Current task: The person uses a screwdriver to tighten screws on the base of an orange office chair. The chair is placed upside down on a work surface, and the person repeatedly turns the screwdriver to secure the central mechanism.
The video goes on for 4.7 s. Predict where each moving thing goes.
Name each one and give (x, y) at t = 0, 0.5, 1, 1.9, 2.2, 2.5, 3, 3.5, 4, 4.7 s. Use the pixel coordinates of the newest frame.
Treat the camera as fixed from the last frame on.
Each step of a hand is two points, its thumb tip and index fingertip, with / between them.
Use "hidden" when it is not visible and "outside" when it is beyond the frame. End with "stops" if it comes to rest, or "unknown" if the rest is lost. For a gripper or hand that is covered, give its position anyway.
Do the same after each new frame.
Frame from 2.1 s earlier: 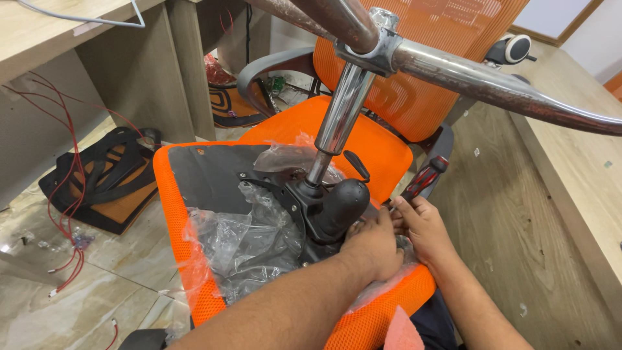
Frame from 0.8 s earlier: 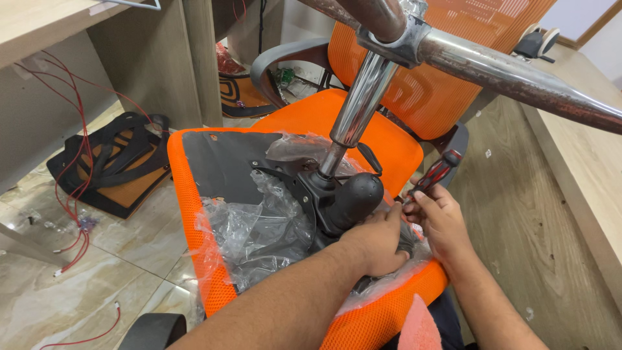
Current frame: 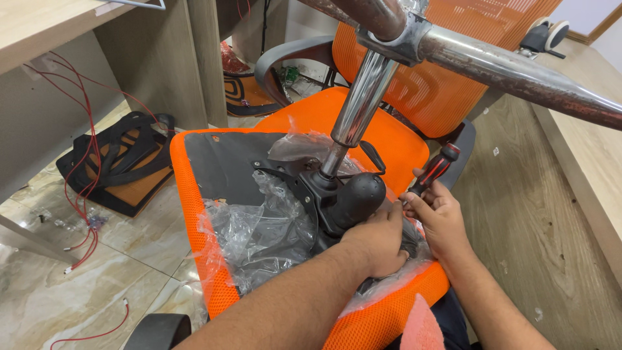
right hand: (411, 196)/(415, 174) (416, 192)/(414, 188) (420, 190)/(415, 186) (418, 193)/(419, 173) (415, 192)/(421, 171) (420, 193)/(425, 180) (415, 193)/(419, 172) (423, 192)/(423, 178) stops

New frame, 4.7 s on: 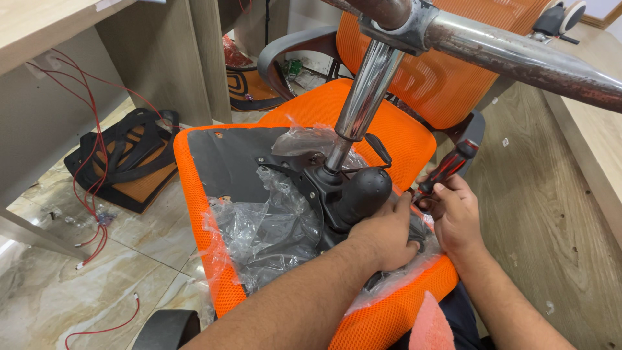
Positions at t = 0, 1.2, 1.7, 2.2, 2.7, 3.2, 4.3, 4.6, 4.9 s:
right hand: (440, 185)/(433, 174) (431, 190)/(426, 168) (434, 185)/(427, 173) (432, 184)/(429, 174) (428, 187)/(430, 182) (424, 188)/(429, 178) (429, 185)/(426, 172) (434, 185)/(428, 177) (429, 183)/(420, 175)

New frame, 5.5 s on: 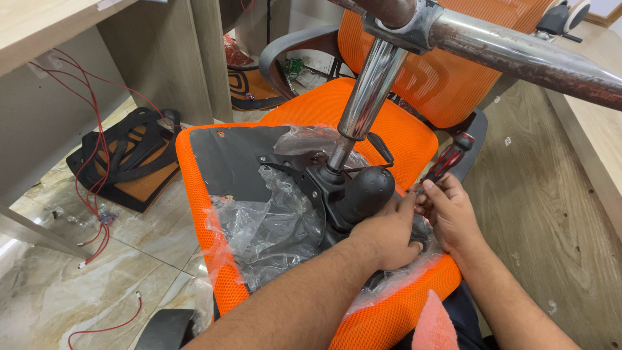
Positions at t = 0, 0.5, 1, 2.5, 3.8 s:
red and black screwdriver: (441, 166) (446, 169) (441, 165) (444, 167) (455, 177)

